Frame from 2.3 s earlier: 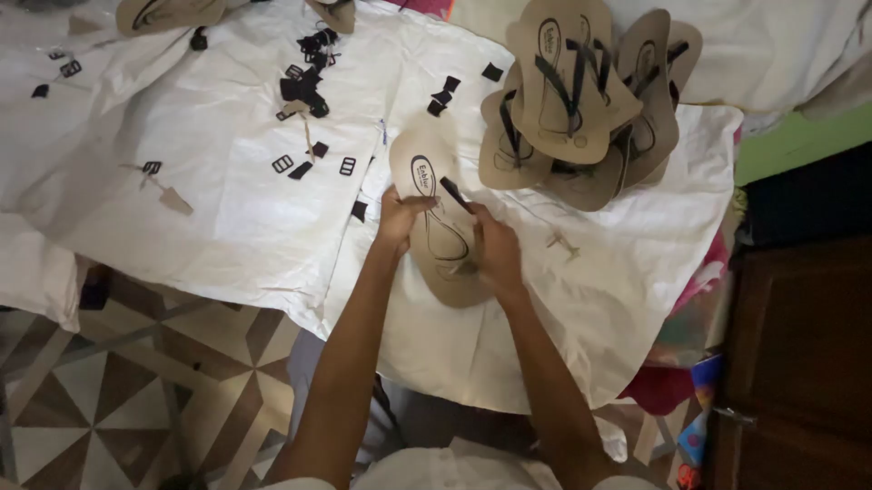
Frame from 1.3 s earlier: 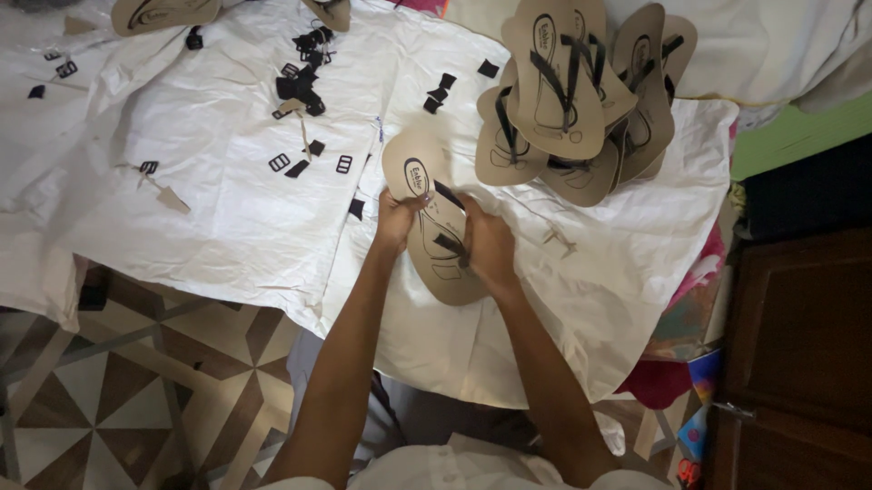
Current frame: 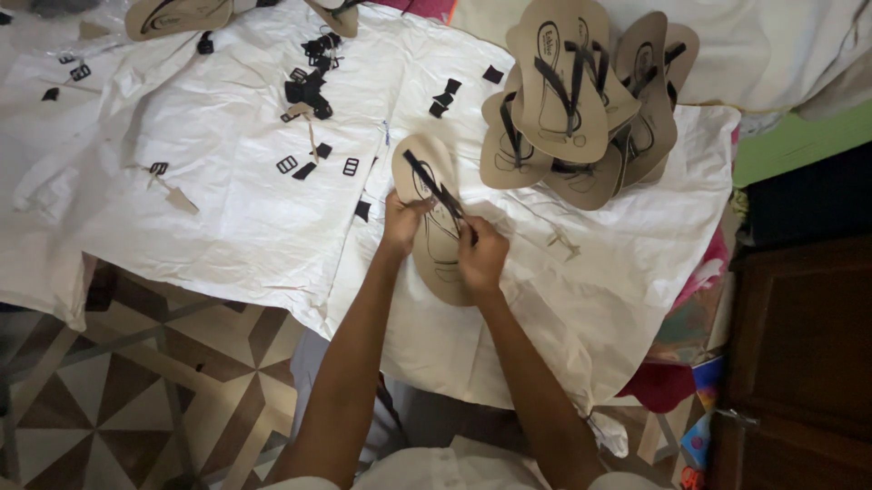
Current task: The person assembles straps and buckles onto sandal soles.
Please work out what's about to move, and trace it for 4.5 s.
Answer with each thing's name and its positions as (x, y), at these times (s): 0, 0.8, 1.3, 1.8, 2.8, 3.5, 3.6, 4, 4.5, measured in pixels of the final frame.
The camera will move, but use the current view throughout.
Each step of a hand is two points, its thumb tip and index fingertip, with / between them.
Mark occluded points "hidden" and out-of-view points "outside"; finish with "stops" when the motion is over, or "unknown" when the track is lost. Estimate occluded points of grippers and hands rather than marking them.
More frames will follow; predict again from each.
left hand: (433, 202)/(432, 190) (436, 198)/(433, 187) (436, 197)/(434, 188) (435, 197)/(433, 185) (431, 187)/(434, 184) (402, 181)/(413, 176) (402, 179)/(415, 172) (403, 178)/(420, 176) (407, 178)/(422, 175)
right hand: (464, 222)/(463, 220) (465, 226)/(463, 219) (462, 221)/(460, 220) (464, 218)/(465, 214) (420, 247)/(419, 234) (442, 224)/(450, 221) (440, 225)/(448, 220) (415, 237)/(422, 237) (417, 236)/(425, 240)

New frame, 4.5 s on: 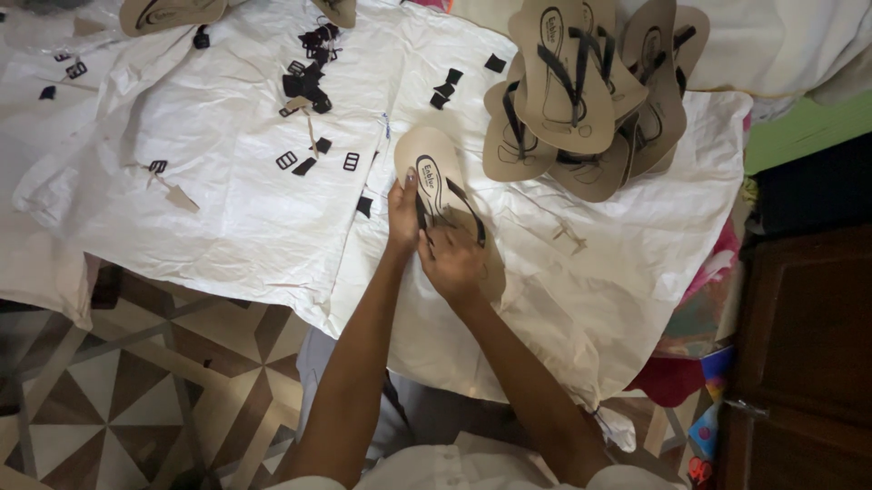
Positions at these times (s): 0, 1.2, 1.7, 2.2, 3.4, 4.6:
left hand: (411, 173)/(427, 169) (420, 179)/(427, 173) (422, 181)/(428, 171) (420, 180)/(426, 169) (430, 184)/(427, 169) (425, 187)/(423, 169)
right hand: (422, 232)/(430, 236) (419, 222)/(428, 228) (422, 222)/(431, 220) (429, 204)/(439, 195) (443, 219)/(463, 186) (465, 205)/(470, 197)

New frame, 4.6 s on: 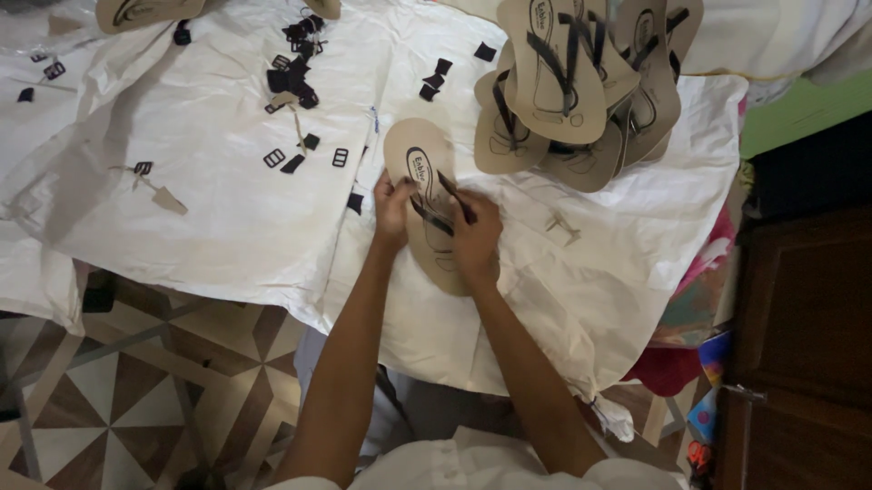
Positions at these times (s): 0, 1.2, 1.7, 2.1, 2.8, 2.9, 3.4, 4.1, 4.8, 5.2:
tan flip-flop with black straps: (432, 204) (603, 63) (588, 75) stops
tan flip-flop with black straps: (324, 7) (324, 7) (324, 7) (324, 7) (324, 7) (324, 7) (324, 7) outside (302, 12) (310, 42)
left hand: (413, 183)/(411, 164) (388, 160)/(407, 151) (388, 164)/(408, 156) (385, 164)/(408, 156) (387, 164)/(410, 158) (393, 166)/(412, 161) (333, 53)/(332, 50) (336, 12)/(332, 15) (311, 52)/(281, 58) (332, 85)/(319, 88)
right hand: (455, 200)/(459, 192) (613, 88)/(636, 66) (586, 109)/(589, 88) (450, 174)/(470, 142) (460, 175)/(483, 153) stops

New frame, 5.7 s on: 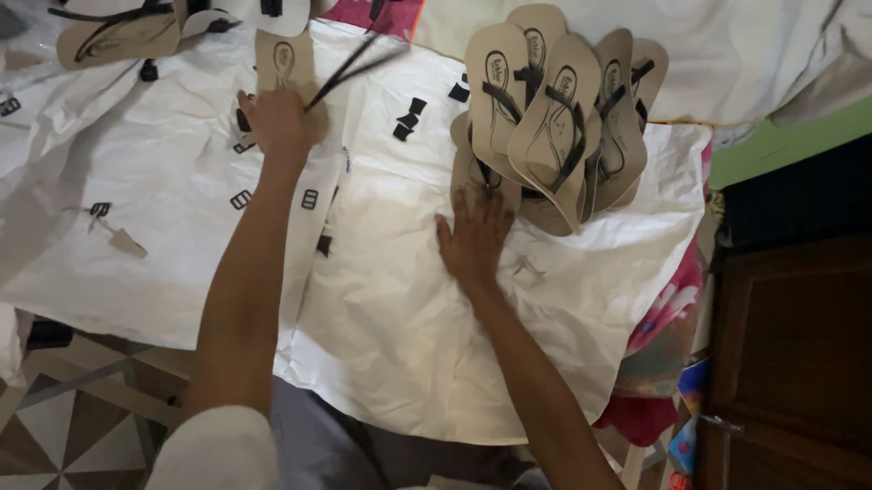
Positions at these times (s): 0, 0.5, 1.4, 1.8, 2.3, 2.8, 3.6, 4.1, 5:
tan flip-flop with black straps: (287, 82) (395, 190) (426, 223) (423, 225) (422, 226) (387, 238) (402, 248) (395, 253) (398, 261)
left hand: (304, 115)/(292, 105) (399, 220)/(392, 211) (412, 266)/(419, 255) (431, 266)/(422, 259) (432, 275)/(425, 260) (417, 298)/(406, 279) (395, 235)/(389, 212) (401, 230)/(395, 216) (399, 233)/(397, 221)
right hand: (439, 217)/(460, 190) (440, 215)/(462, 186) (411, 273)/(425, 250) (423, 265)/(431, 259) (449, 253)/(449, 260) (470, 245)/(459, 225) (465, 255)/(449, 231) (437, 254)/(433, 237) (428, 246)/(418, 226)

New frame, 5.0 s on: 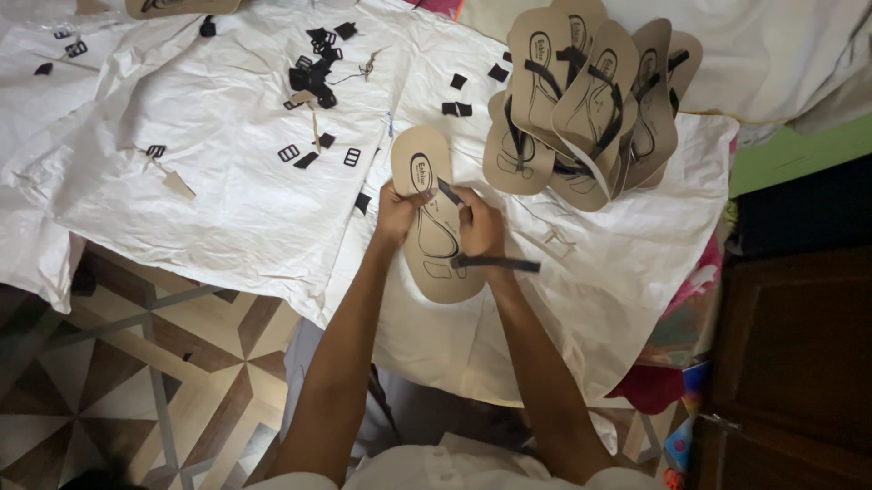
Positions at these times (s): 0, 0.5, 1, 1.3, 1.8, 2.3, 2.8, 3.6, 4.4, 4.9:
left hand: (433, 193)/(432, 182) (434, 193)/(433, 180) (435, 191)/(433, 182) (435, 190)/(434, 183) (431, 187)/(430, 180) (419, 179)/(425, 183) (405, 172)/(419, 178) (403, 169)/(418, 172) (407, 168)/(423, 176) (417, 177)/(425, 176)
right hand: (462, 205)/(454, 185) (444, 184)/(450, 178) (461, 215)/(467, 200) (449, 230)/(450, 201) (411, 244)/(419, 236) (436, 211)/(441, 209) (435, 213)/(439, 208) (411, 217)/(417, 221) (433, 219)/(434, 206) (427, 238)/(428, 221)

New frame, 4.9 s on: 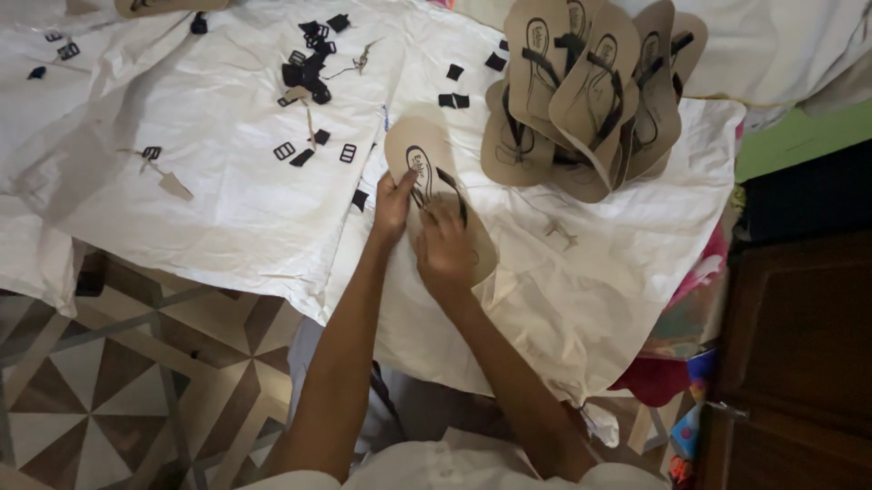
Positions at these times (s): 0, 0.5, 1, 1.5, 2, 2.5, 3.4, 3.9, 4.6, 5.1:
tan flip-flop with black straps: (435, 199) (430, 201) (429, 201) (422, 196) (423, 198) (500, 106) (613, 56) (620, 49) stops
left hand: (413, 171)/(421, 169) (414, 168)/(421, 168) (412, 169)/(420, 169) (421, 176)/(419, 167) (415, 176)/(416, 171) (369, 165)/(378, 140) (380, 161)/(387, 139) (376, 162)/(385, 141) (393, 162)/(405, 150) (387, 82)/(400, 81)
right hand: (424, 232)/(424, 215) (464, 233)/(476, 220) (441, 234)/(465, 248) (435, 226)/(454, 238) (431, 229)/(455, 206) (519, 159)/(543, 130) (622, 72)/(640, 64) (437, 150)/(446, 128) (449, 164)/(453, 149) (449, 164)/(453, 148)

